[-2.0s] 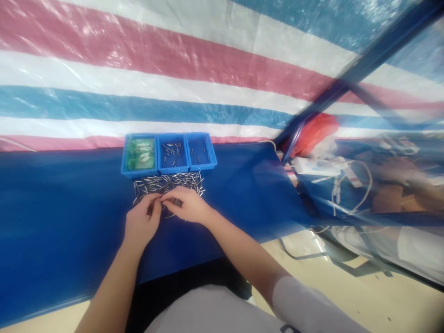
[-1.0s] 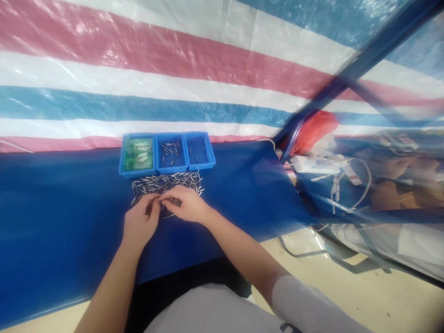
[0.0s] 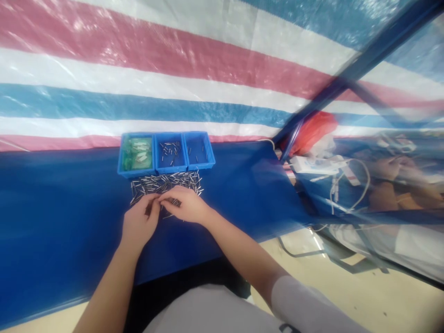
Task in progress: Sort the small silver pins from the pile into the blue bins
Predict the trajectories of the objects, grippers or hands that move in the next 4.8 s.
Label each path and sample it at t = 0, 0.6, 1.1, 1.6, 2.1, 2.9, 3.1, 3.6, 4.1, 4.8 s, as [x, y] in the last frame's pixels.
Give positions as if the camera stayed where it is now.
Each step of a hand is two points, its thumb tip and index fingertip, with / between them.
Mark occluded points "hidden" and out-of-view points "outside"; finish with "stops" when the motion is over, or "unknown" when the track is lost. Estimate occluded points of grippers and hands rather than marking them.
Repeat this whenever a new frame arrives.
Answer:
bunch of small silver pins: [174, 203] [174, 203] [174, 204] [176, 200] [176, 197] [177, 196] stops
right hand: [164, 203]/[159, 203] [163, 205]/[158, 205] [163, 205]/[159, 205] [166, 201]/[160, 200] [164, 198]/[161, 198] stops

